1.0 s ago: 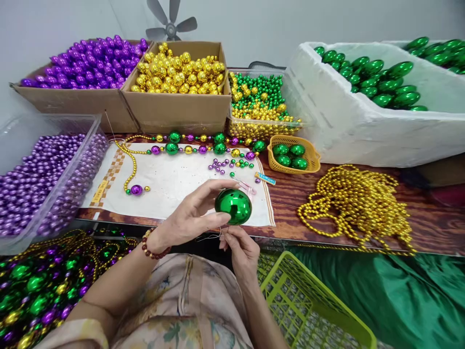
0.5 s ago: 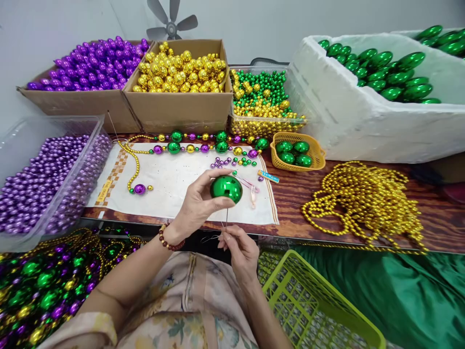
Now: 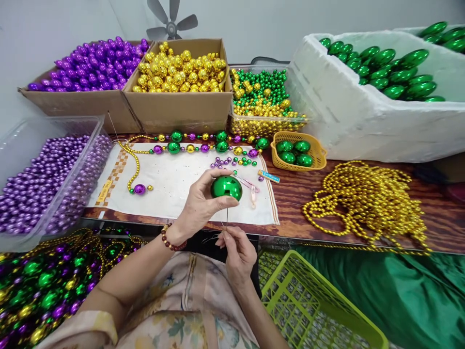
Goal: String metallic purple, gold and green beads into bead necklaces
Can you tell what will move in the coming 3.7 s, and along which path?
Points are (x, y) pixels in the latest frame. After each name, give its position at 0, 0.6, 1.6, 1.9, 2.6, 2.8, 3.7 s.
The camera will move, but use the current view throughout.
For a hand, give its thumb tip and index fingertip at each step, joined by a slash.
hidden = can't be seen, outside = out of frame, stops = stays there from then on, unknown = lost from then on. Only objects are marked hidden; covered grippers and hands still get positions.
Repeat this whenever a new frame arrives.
large green bead: (227, 190) (221, 183) (228, 200) (236, 205) (255, 198) (252, 199) (245, 203)
long needle with thread: (227, 218) (220, 213) (235, 188) (239, 180) (257, 180) (255, 181) (239, 185)
left hand: (240, 199)/(231, 175) (229, 187)/(229, 169) (234, 218)/(230, 182) (237, 217)/(237, 185) (236, 176)/(237, 174) (229, 173)/(230, 171) (234, 159)/(234, 161)
right hand: (225, 232)/(221, 230) (221, 233)/(216, 231) (225, 231)/(219, 230) (237, 218)/(233, 225) (255, 208)/(254, 213) (254, 207)/(251, 213) (253, 213)/(250, 217)

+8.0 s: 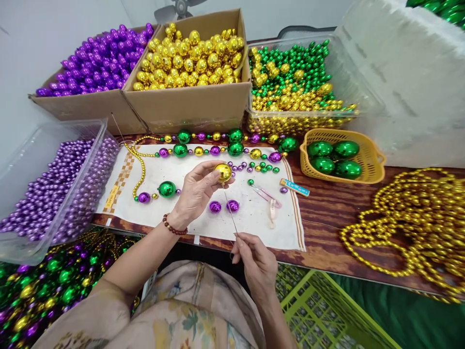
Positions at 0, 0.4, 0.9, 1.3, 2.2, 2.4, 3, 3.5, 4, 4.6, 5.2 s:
long needle with thread: (231, 213) (233, 213) (236, 220) (233, 219) (253, 200) (256, 209) (244, 204) (232, 202) (244, 196) (244, 201) (217, 204)
medium gold bead: (223, 174) (225, 176) (235, 190) (228, 188) (250, 223) (253, 233) (248, 227) (239, 227) (243, 222) (241, 227) (225, 229)
small green bead: (251, 182) (251, 182) (251, 182) (251, 182) (251, 182) (251, 182) (236, 176) (224, 178) (243, 211) (243, 217) (222, 219)
medium purple bead: (215, 207) (215, 207) (215, 207) (215, 207) (215, 207) (215, 207) (215, 207) (215, 207) (215, 207) (216, 196) (207, 177)
left hand: (222, 170)/(223, 164) (224, 173)/(225, 168) (236, 195)/(233, 180) (227, 190)/(227, 179) (234, 184)/(239, 181) (246, 183)/(249, 183) (236, 172)/(241, 173) (224, 173)/(229, 176) (221, 200)/(221, 194) (220, 205)/(219, 189) (206, 179)/(204, 167)
right hand: (238, 239)/(233, 237) (238, 239)/(233, 236) (236, 237)/(229, 235) (234, 239)/(228, 239) (247, 234)/(243, 240) (252, 242)/(247, 247) (250, 242)/(245, 243) (244, 243)/(239, 242) (242, 232)/(238, 236) (240, 235)/(238, 241) (229, 239)/(225, 246)

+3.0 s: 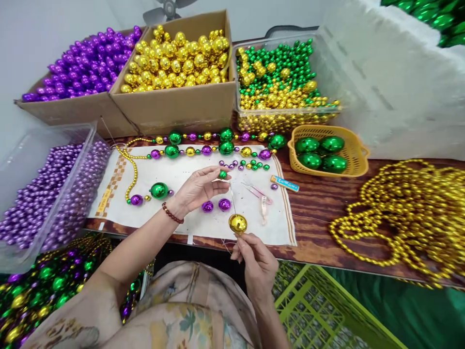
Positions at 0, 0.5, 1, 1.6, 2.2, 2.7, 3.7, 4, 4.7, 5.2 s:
long needle with thread: (233, 202) (221, 200) (233, 194) (233, 199) (208, 203) (208, 200) (214, 209) (211, 209) (209, 206) (209, 204)
medium gold bead: (238, 224) (229, 224) (232, 220) (231, 225) (216, 227) (214, 225) (217, 222) (215, 224) stops
small green bead: (223, 174) (211, 177) (233, 209) (233, 214) (213, 217) (213, 215) (216, 214) (213, 214) (211, 214) (211, 211)
medium purple bead: (208, 206) (208, 206) (208, 206) (204, 195) (193, 176) (195, 178) (203, 195) (201, 195) (199, 190) (197, 189)
left hand: (222, 170)/(228, 171) (211, 172)/(216, 174) (210, 198)/(211, 193) (209, 203)/(207, 188) (191, 178)/(191, 167) (193, 177)/(194, 167) (198, 200)/(203, 183) (201, 204)/(202, 184) (198, 191)/(203, 179) (196, 190)/(197, 178)
right hand: (240, 239)/(235, 240) (233, 240)/(228, 239) (231, 230)/(228, 233) (230, 232)/(229, 239) (220, 237)/(216, 244) (218, 235)/(214, 240) (219, 228)/(216, 235) (217, 231)/(214, 236) (215, 229)/(213, 233) (215, 229)/(212, 232)

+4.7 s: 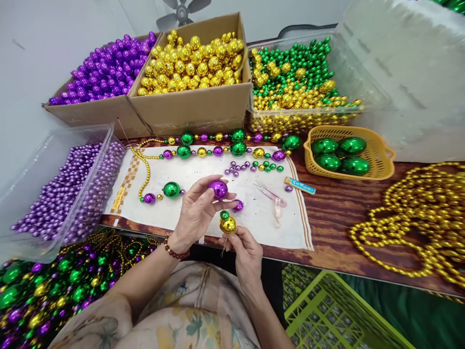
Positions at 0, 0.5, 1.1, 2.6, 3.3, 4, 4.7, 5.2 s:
long needle with thread: (223, 207) (223, 204) (221, 204) (224, 209) (222, 205) (218, 205) (220, 182) (218, 214)
medium gold bead: (228, 225) (227, 222) (227, 223) (228, 228) (228, 227) (223, 224) (225, 220) (218, 205)
small green bead: (225, 215) (224, 212) (224, 213) (226, 219) (226, 217) (220, 214) (224, 210) (219, 194)
medium purple bead: (218, 190) (216, 188) (213, 187) (215, 193) (211, 185) (210, 188) (218, 194) (218, 180)
left hand: (217, 191)/(221, 179) (216, 190)/(215, 177) (220, 187)/(212, 178) (218, 200)/(216, 184) (211, 187)/(213, 170) (210, 190)/(212, 177) (212, 192)/(221, 184) (218, 176)/(223, 172)
right hand: (229, 230)/(227, 234) (229, 230)/(226, 233) (231, 230)/(227, 235) (230, 233)/(226, 237) (231, 233)/(228, 236) (226, 232)/(222, 236) (226, 229)/(222, 231) (214, 214)/(213, 220)

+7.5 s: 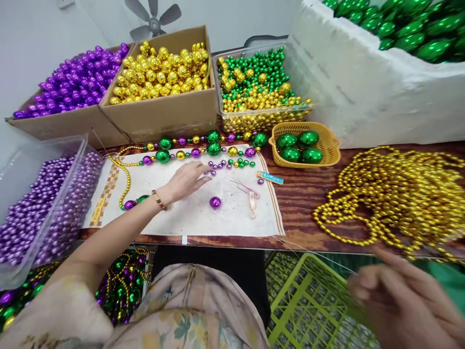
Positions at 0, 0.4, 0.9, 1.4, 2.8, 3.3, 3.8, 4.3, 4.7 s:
long needle with thread: (341, 266) (322, 245) (252, 223) (228, 226) (241, 212) (247, 208) (256, 211) (263, 212) (257, 207)
medium purple bead: (215, 203) (215, 203) (215, 203) hidden (199, 172) (194, 172) (191, 172) (187, 172) (187, 172)
small gold bead: (236, 164) (224, 165) (202, 168) (208, 191) (239, 234) (247, 228) (258, 230) (264, 231) (254, 227)
large green bead: (287, 141) (287, 141) (287, 141) (287, 141) (287, 141) (287, 141) (290, 141) (295, 142) (251, 181)
left hand: (211, 179)/(211, 172) (239, 165)/(238, 166) (203, 166)/(207, 164) (206, 188)/(211, 186) (200, 177)/(202, 170) (198, 167)/(201, 159) (304, 143)/(298, 132) (296, 145)/(299, 121) (248, 185)/(254, 166)
right hand: (361, 260)/(365, 247) (314, 259)/(313, 249) (255, 243)/(249, 238) (240, 249)/(232, 244) (237, 243)/(236, 239) (248, 237)/(244, 232) (260, 236)/(251, 239) (264, 236)/(257, 239) (255, 235)/(250, 235)

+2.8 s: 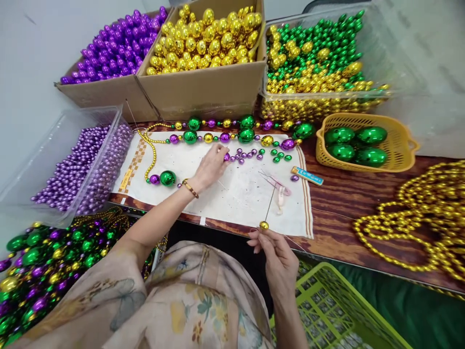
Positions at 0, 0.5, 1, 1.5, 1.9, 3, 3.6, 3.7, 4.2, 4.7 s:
long needle with thread: (270, 205) (277, 202) (286, 206) (296, 208) (289, 202) (266, 207) (265, 207) (265, 207) (274, 216) (276, 172)
medium purple bead: (226, 157) (221, 157) (217, 156) (212, 156) stops
small gold bead: (264, 226) (273, 222) (284, 226) (291, 228) (282, 223) (266, 232) (265, 231) (266, 230) (272, 223) (268, 214)
large green bead: (340, 136) (340, 136) (352, 134) (370, 132) (299, 171) (281, 165) (281, 167) (282, 167) (296, 196) (277, 191)
left hand: (227, 162)/(230, 155) (227, 151)/(230, 143) (366, 137)/(360, 124) (364, 136)/(376, 107) (291, 176)/(302, 155) (277, 161)/(280, 150) (277, 161)/(281, 152) (277, 163)/(282, 153) (292, 207)/(299, 177) (278, 196)/(279, 176)
right hand: (261, 234)/(258, 230) (274, 231)/(270, 225) (288, 232)/(275, 233) (293, 233)/(283, 235) (282, 230)/(276, 229) (266, 240)/(260, 238) (265, 238)/(259, 236) (266, 238)/(259, 236) (272, 229)/(263, 228) (267, 220)/(262, 219)

